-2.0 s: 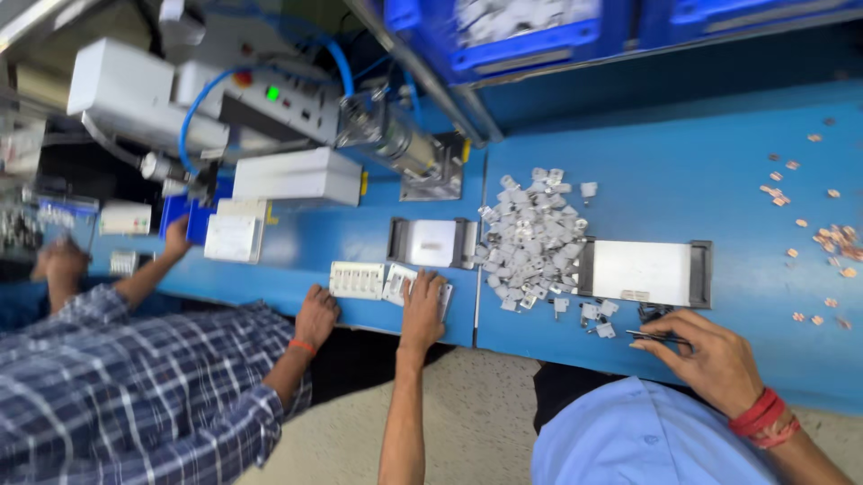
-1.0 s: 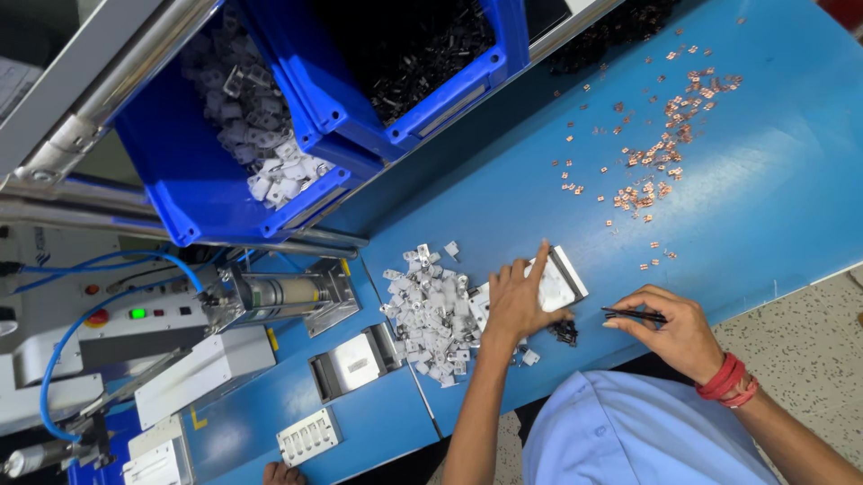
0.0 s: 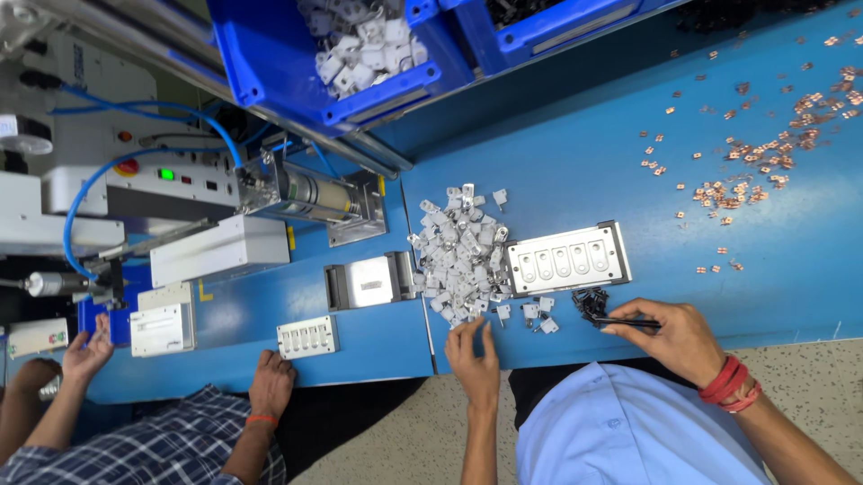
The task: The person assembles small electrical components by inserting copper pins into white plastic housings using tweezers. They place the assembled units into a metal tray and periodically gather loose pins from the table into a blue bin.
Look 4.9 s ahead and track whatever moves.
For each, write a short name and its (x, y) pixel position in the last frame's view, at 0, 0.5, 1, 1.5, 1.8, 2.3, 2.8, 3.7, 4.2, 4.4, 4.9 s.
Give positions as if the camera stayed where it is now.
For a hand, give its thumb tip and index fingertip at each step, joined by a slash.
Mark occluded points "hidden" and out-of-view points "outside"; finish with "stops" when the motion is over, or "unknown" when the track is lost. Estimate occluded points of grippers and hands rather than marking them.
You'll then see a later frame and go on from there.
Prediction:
black tweezers: (628, 322) (610, 317) (605, 311) (607, 321) (610, 317) (663, 347) (632, 342) (573, 318) (566, 315) (566, 306) (569, 280)
white plastic housing: hidden hidden hidden (554, 317) (581, 324) (577, 325) (571, 319) (533, 262) stops
white plastic housing: hidden hidden hidden hidden hidden hidden hidden hidden (523, 319) (516, 318) (553, 257)
white plastic housing: hidden hidden hidden hidden hidden hidden hidden (554, 321) (560, 320) (561, 323) (582, 329)
left hand: (489, 327)/(483, 317) (489, 306)/(492, 294) (497, 312)/(493, 296) (551, 314)/(555, 297) (581, 321)/(588, 305) (597, 328)/(594, 307) (570, 322)/(579, 299) (510, 313)/(508, 299) (520, 327)/(525, 306) (519, 327)/(521, 308) (561, 267)/(546, 243)
right hand: (608, 332)/(613, 317) (592, 329)/(594, 314) (588, 323)/(589, 309) (587, 337)/(592, 319) (590, 332)/(605, 316) (632, 345)/(626, 331) (606, 343)/(603, 329) (564, 335)/(569, 316) (563, 330)/(572, 315) (557, 337)/(568, 314) (584, 337)/(582, 322)

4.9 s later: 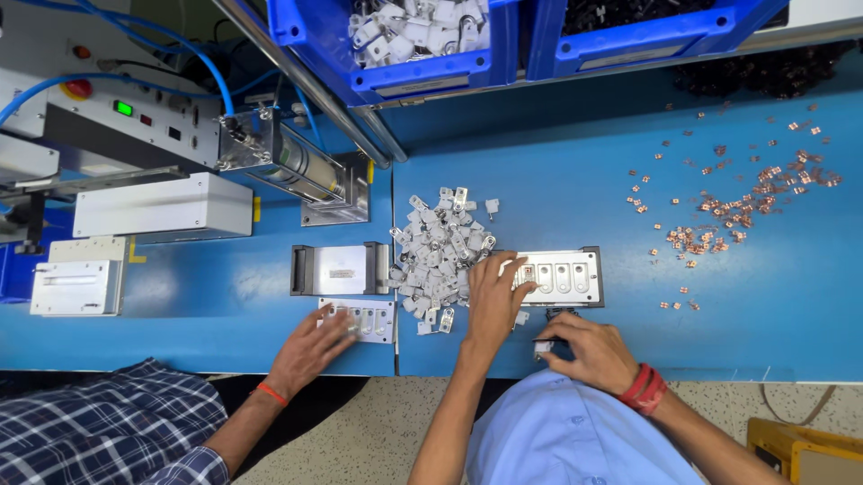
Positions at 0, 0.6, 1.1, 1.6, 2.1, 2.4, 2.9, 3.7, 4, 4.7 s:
black tweezers: (536, 299) (545, 267) (559, 340) (570, 278) (595, 298) (596, 277) (666, 316) (630, 315) (618, 312) (607, 311)
five-slot metal tray: (554, 276) (554, 276) (554, 276) (554, 276) (554, 276) (554, 276) (361, 273) (61, 291) stops
five-slot metal tray: (356, 321) (356, 321) (356, 321) (356, 321) (356, 321) (356, 321) (356, 321) (352, 318) (413, 322) (545, 276)
white plastic housing: (543, 348) (544, 275) (544, 274) (544, 274) (544, 274) (544, 274) hidden hidden hidden hidden
white plastic housing: (520, 318) (502, 323) (540, 335) (561, 271) (561, 272) (561, 272) hidden hidden hidden hidden
white plastic housing: (519, 316) (519, 316) (519, 316) (512, 314) (581, 286) (578, 271) hidden hidden hidden hidden
left hand: (534, 284)/(523, 259) (498, 333)/(491, 330) (532, 347)/(538, 341) (511, 322)/(500, 318) (549, 326)/(558, 319) (534, 293)/(536, 288) (351, 278)/(355, 268) (354, 336)/(359, 293) (433, 354)/(402, 297) (553, 323)/(552, 284)
right hand: (545, 355)/(544, 341) (547, 283)/(538, 239) (541, 351)/(540, 321) (556, 286)/(561, 259) (571, 305)/(580, 282) (572, 287)/(591, 249) (641, 306)/(660, 288) (608, 310)/(617, 293) (604, 312)/(611, 301) (596, 312)/(603, 304)

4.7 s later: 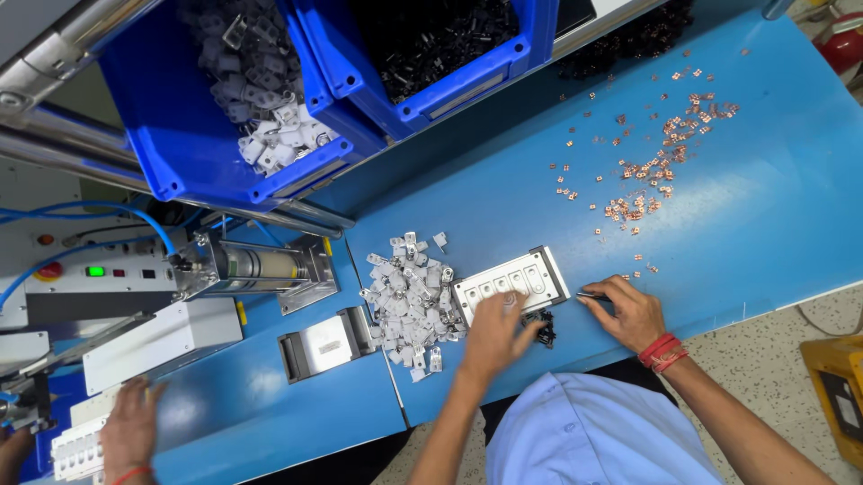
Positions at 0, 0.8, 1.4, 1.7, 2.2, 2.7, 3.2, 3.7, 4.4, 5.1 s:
black tweezers: (593, 295) (614, 285) (613, 280) (607, 292) (607, 296) (605, 295) (603, 295) (602, 294) (598, 296) (592, 290)
bunch of small black parts: (543, 329) (547, 317) (555, 313) (539, 320) hidden hidden hidden hidden hidden hidden
left hand: (545, 325)/(531, 288) (578, 326)/(570, 311) (574, 315)/(555, 310) (587, 333)/(563, 310) (557, 332)/(550, 328) (560, 326)/(546, 334) (557, 333)/(542, 342) (552, 322)/(539, 336) (511, 320)/(518, 346) outside
right hand: (583, 300)/(587, 290) (592, 273)/(594, 267) (579, 259)/(587, 255) (600, 290)/(603, 283) (600, 295)/(602, 289) (598, 296)/(598, 288) (596, 296)/(597, 291) (595, 296)/(598, 288) (592, 298)/(592, 289) (580, 289)/(581, 280)

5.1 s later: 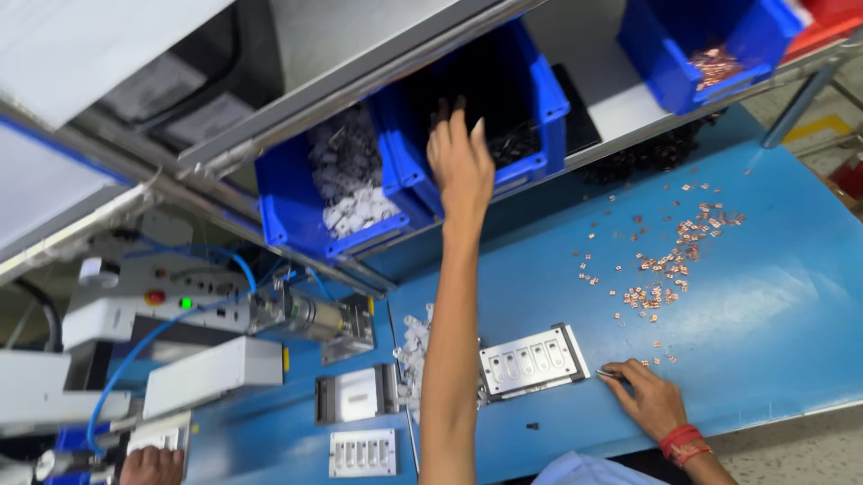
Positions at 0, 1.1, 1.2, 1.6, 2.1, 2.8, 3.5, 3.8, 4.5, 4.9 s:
black tweezers: (614, 376) (612, 381) (614, 382) (637, 393) (808, 298) (824, 294) stops
large bunch of copper pins: (670, 264) (670, 264) (670, 264) (670, 264) (670, 264) (670, 264) (670, 264) (670, 264) (665, 268) (660, 284)
left hand: (485, 109)/(466, 95) (549, 372)/(545, 377) (519, 297)/(516, 302) (499, 170)/(482, 152) (483, 202)/(457, 177) (581, 210)/(574, 193) (616, 224)/(619, 214) (603, 219)/(604, 200) (584, 282)/(581, 266) (576, 330)/(585, 316)
right hand: (604, 376)/(605, 367) (604, 389)/(606, 380) (604, 391)/(605, 381) (615, 401)/(615, 392) (765, 312)/(765, 302) (708, 185)/(680, 173) (648, 221)/(626, 208) (643, 205)/(625, 190) (713, 237)/(690, 217) (670, 264)/(642, 257)

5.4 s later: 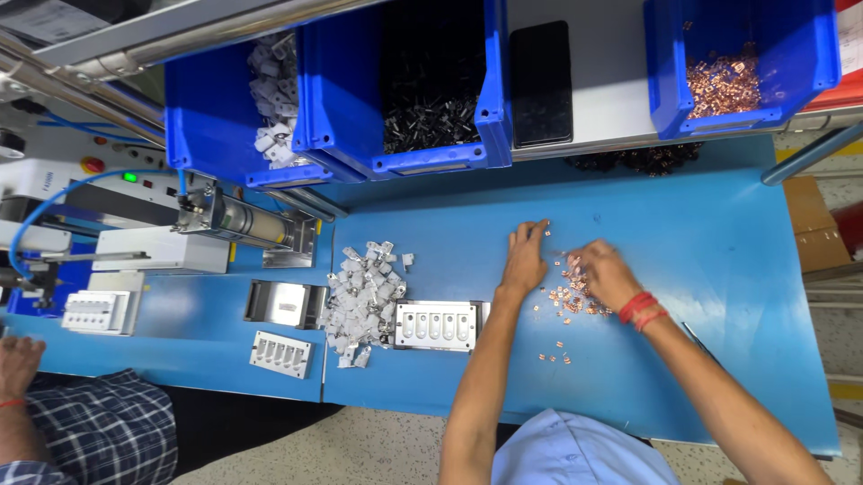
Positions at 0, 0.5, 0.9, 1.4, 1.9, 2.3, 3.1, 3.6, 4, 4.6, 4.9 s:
large bunch of copper pins: (574, 294) (584, 309) (562, 322) (550, 325) (563, 334) (560, 345) (557, 336) (584, 334) (661, 270) (721, 20) (721, 20)
left hand: (536, 259)/(548, 215) (530, 314)/(558, 283) (545, 277)/(565, 246) (504, 312)/(511, 278) (523, 310)/(536, 271) (526, 357)/(538, 316) (563, 353)/(551, 312) (566, 361)/(562, 317) (530, 385)/(524, 362) (532, 383)/(525, 361) (545, 386)/(538, 364)
right hand: (583, 259)/(558, 245) (645, 304)/(629, 270) (602, 299)/(575, 277) (572, 322)/(543, 306) (593, 330)/(575, 308) (594, 355)/(593, 312) (553, 343)/(547, 305) (592, 300)/(568, 299) (692, 244)/(667, 236) (775, 91)/(760, 63) (755, 130)/(748, 99)

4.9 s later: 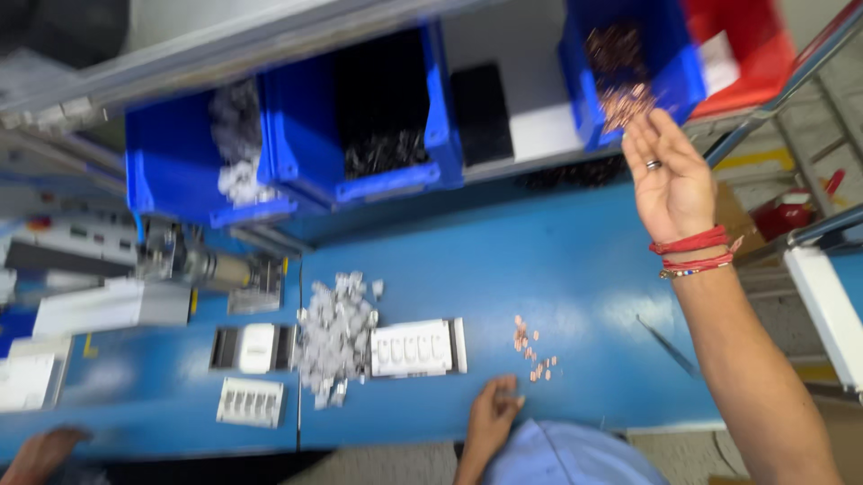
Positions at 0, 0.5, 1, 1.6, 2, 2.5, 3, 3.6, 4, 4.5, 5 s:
small bunch of copper pins: (531, 350) (528, 354) (538, 369) (537, 370) (548, 366) (562, 371) (601, 365) (578, 369) (571, 372) (629, 364) (597, 364)
left hand: (522, 400)/(513, 380) (549, 395)/(499, 326) (538, 385)/(530, 349) (536, 383)/(536, 358) (556, 379)/(555, 352) (554, 379)/(542, 347) (556, 398)/(547, 362) (558, 367)/(558, 353) (563, 368)/(580, 356) (569, 397)/(562, 367) (577, 364)/(583, 345)
right hand: (660, 144)/(651, 119) (543, 358)/(500, 317) (561, 393)/(550, 343) (554, 375)/(532, 347) (556, 352)/(537, 339) (564, 347)/(542, 346) (601, 343)/(580, 340) (581, 346)/(559, 344) (575, 338)/(556, 330) (632, 336)/(614, 333) (611, 341)/(590, 334)

